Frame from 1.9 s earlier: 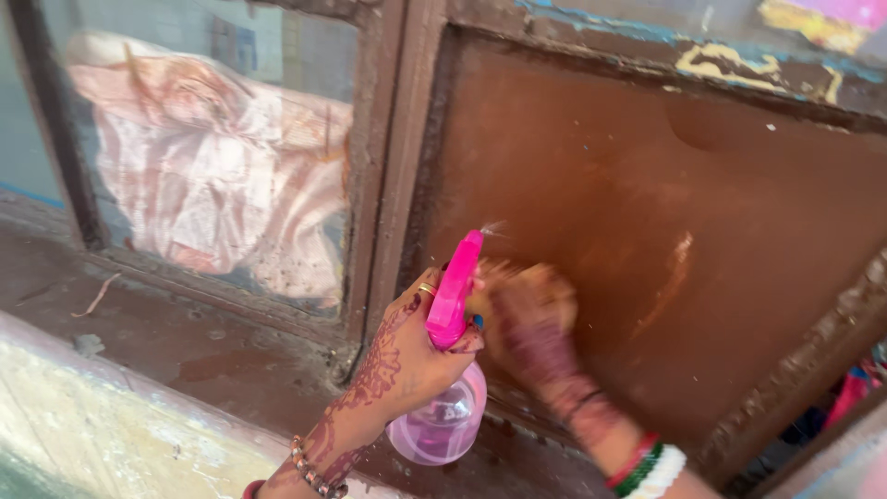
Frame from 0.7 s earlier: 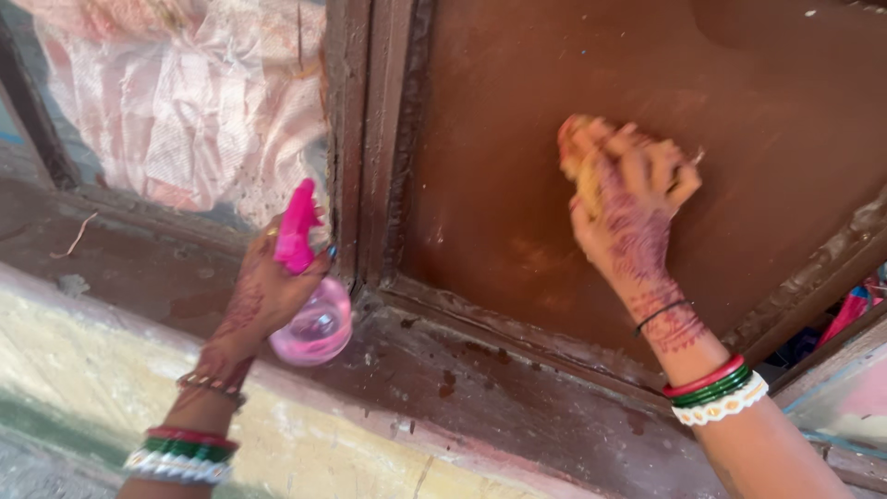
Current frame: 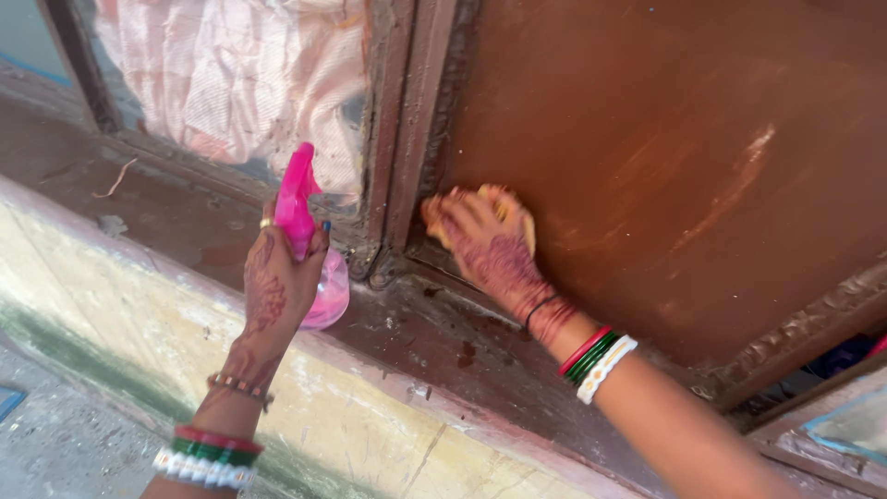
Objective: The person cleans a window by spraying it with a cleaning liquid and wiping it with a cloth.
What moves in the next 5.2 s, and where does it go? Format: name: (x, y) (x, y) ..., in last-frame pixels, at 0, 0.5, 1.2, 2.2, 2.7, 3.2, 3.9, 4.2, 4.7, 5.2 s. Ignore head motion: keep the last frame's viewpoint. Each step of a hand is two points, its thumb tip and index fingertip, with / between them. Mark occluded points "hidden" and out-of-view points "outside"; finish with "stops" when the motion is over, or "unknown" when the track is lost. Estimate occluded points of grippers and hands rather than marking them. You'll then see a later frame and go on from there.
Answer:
pink spray bottle: (308, 256) (308, 219) (295, 218) stops
yellow cleaning cloth: (485, 222) (481, 166) (543, 157) (590, 273) (681, 235) (838, 185) (795, 167) (654, 162) (705, 62) (507, 223)
left hand: (327, 233)/(287, 206) (326, 200)/(275, 160) (459, 236)/(457, 177) (518, 198)/(533, 146) (603, 196)/(627, 135) (592, 202)/(616, 153) (590, 202)/(615, 153) (574, 180)/(593, 136) (539, 120)/(557, 65) (496, 72)/(511, 2)
right hand: (453, 241)/(440, 205) (445, 173)/(445, 118) (508, 178)/(507, 134) (552, 293)/(554, 263) (640, 255)/(655, 208) (775, 213)/(800, 161) (743, 203)/(806, 129) (619, 202)/(640, 147) (660, 103)/(711, 29) (479, 231)/(472, 200)

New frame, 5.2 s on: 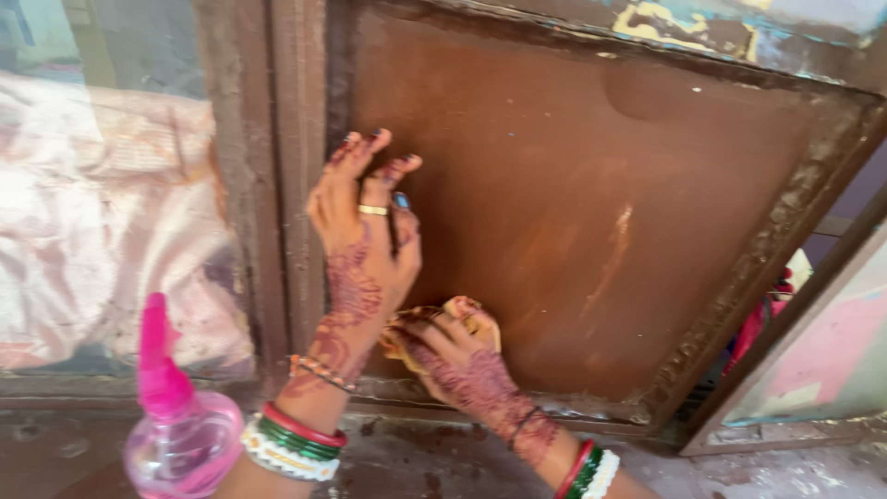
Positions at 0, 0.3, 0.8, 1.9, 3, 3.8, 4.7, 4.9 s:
yellow cleaning cloth: (437, 340) (485, 155) (453, 338) (431, 347) (415, 369) (467, 375) (438, 330) (443, 317)
left hand: (392, 211)/(392, 149) (399, 215)/(406, 170) (396, 205)/(392, 159) (397, 288)/(402, 245) (378, 315)/(388, 273) (379, 314)/(387, 273) (372, 322)/(368, 284) (376, 317)/(374, 283)
right hand: (409, 355)/(394, 328) (470, 191)/(458, 131) (440, 368)/(426, 335) (401, 363)/(407, 358) (359, 388)/(349, 359) (424, 403)/(417, 379) (396, 324)/(368, 294) (405, 351)/(385, 325)

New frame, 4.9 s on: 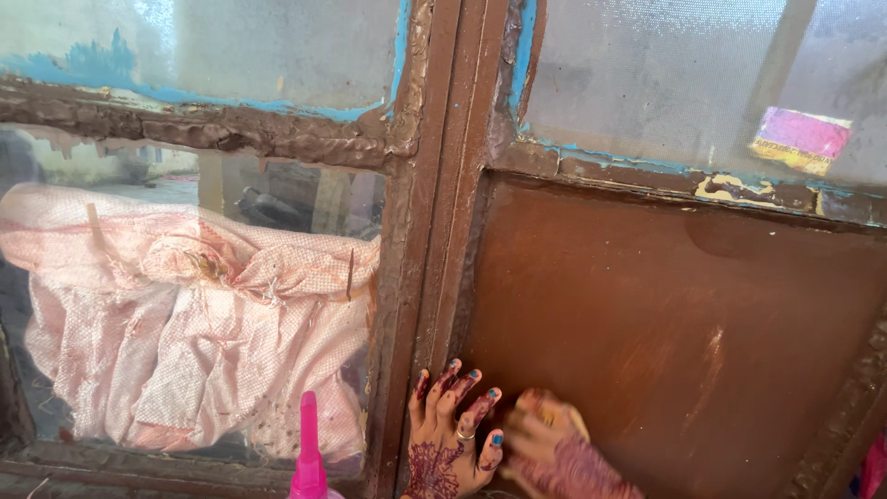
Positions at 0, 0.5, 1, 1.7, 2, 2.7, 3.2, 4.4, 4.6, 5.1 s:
yellow cleaning cloth: (547, 427) (541, 238) (707, 288) (660, 130) outside (641, 31) outside (585, 110) (658, 11) outside
left hand: (495, 424)/(493, 391) (499, 422)/(498, 384) (485, 414)/(487, 377) (585, 50)/outside outside outside outside outside outside outside
right hand: (510, 460)/(493, 431) (518, 262)/(529, 202) (683, 294)/(710, 236) (619, 139)/(604, 80) outside (603, 44)/outside outside (567, 136)/(537, 112) (621, 31)/(607, 3) outside

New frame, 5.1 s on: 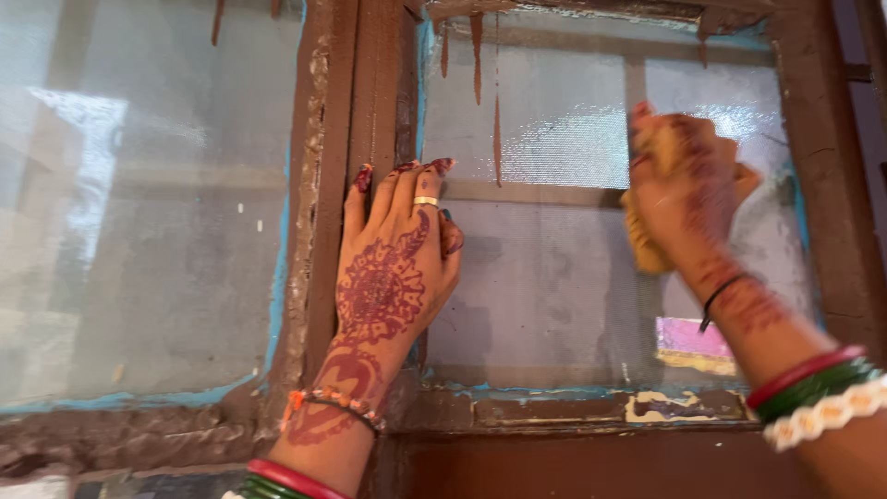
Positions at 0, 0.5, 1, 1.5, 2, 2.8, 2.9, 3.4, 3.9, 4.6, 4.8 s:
yellow cleaning cloth: (665, 187) (515, 313) (723, 137) (484, 83) (631, 72) (554, 178) (513, 225) (522, 146) (504, 140) (476, 108) (451, 44)
left hand: (448, 227)/(438, 165) (440, 237)/(435, 180) (442, 206)/(447, 145) (465, 85)/(452, 33) (463, 83)/(456, 56) (462, 131)/(445, 87) (462, 130)/(447, 93) (453, 132)/(443, 96) (459, 118)/(433, 68) (455, 118)/(446, 60) (454, 116)/(446, 55)
right hand: (643, 160)/(653, 125) (492, 335)/(459, 295) (700, 107)/(702, 80) (468, 62)/(483, 24) (598, 37)/(608, 26) (519, 176)/(518, 128) (482, 236)/(487, 198) (489, 140)/(484, 94) (469, 137)/(457, 96) (433, 100)/(435, 55) (425, 68)/(417, 23)

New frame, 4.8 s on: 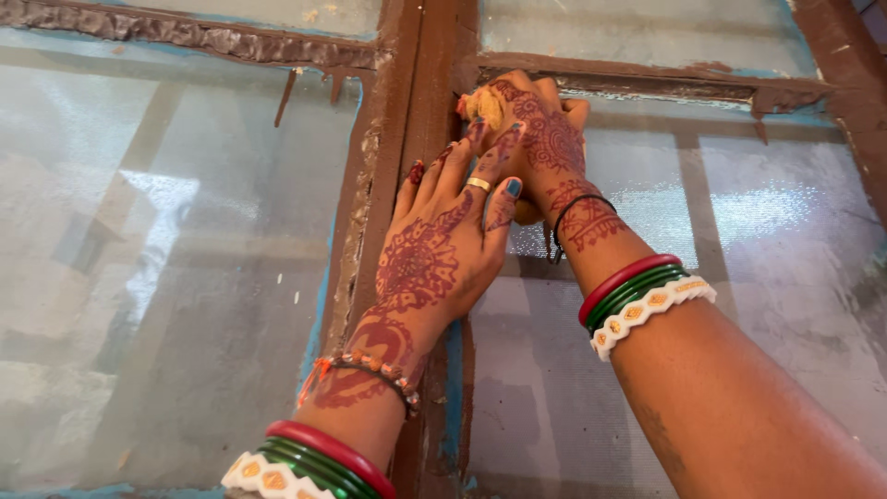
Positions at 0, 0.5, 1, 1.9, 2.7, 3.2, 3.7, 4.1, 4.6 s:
yellow cleaning cloth: (499, 125) (526, 325) (523, 362) (626, 157) (684, 256) (623, 321) (601, 259) (528, 457) (826, 242)
left hand: (505, 189)/(497, 132) (507, 190)/(496, 121) (496, 205)/(510, 149) (494, 218)/(483, 168) (489, 242)/(496, 183) (494, 287)/(488, 227) (498, 278)/(489, 224) (493, 266)/(491, 217) (664, 365)/(660, 290)
right hand: (473, 147)/(467, 107) (481, 312)/(480, 271) (503, 384)/(475, 348) (600, 138)/(615, 115) (651, 250)/(642, 205) (591, 340)/(573, 278) (567, 265)/(566, 205) outside/(475, 440) (780, 224)/(779, 176)

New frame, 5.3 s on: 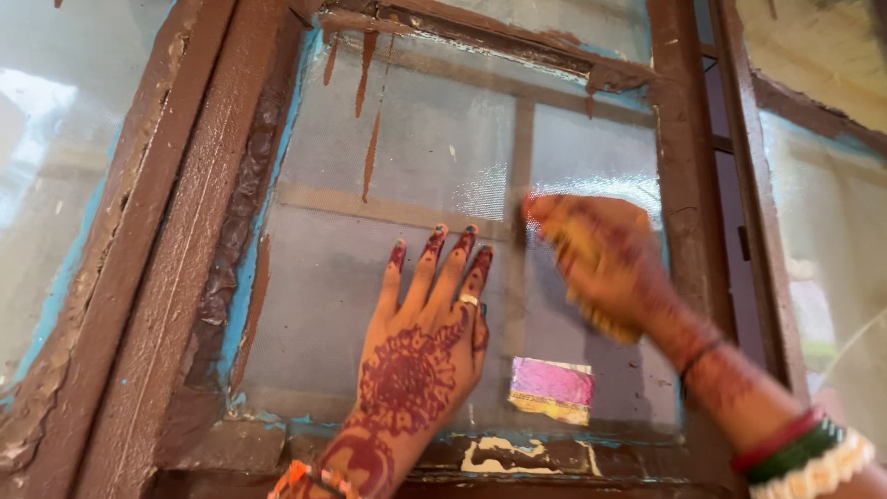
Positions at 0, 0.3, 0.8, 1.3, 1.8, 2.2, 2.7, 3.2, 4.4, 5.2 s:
yellow cleaning cloth: (589, 263) (618, 181) (641, 361) (454, 333) (505, 315) (616, 311) (368, 343) (628, 292) (517, 195) (534, 154)
left hand: (472, 313)/(476, 247) (475, 327)/(478, 262) (474, 333)/(482, 271) (327, 370)/(332, 290) (317, 370)/(317, 293) (317, 367)/(315, 284) (313, 368)/(298, 286) (320, 352)/(312, 276) (362, 230)/(352, 165) (362, 227)/(331, 151)
right hand: (555, 257)/(540, 220) (597, 166)/(602, 133) (621, 348)/(608, 298) (427, 352)/(406, 280) (482, 316)/(471, 254) (594, 294)/(602, 241) (338, 375)/(323, 285) (597, 279)/(611, 218) (489, 185)/(495, 132) (521, 129)/(536, 101)

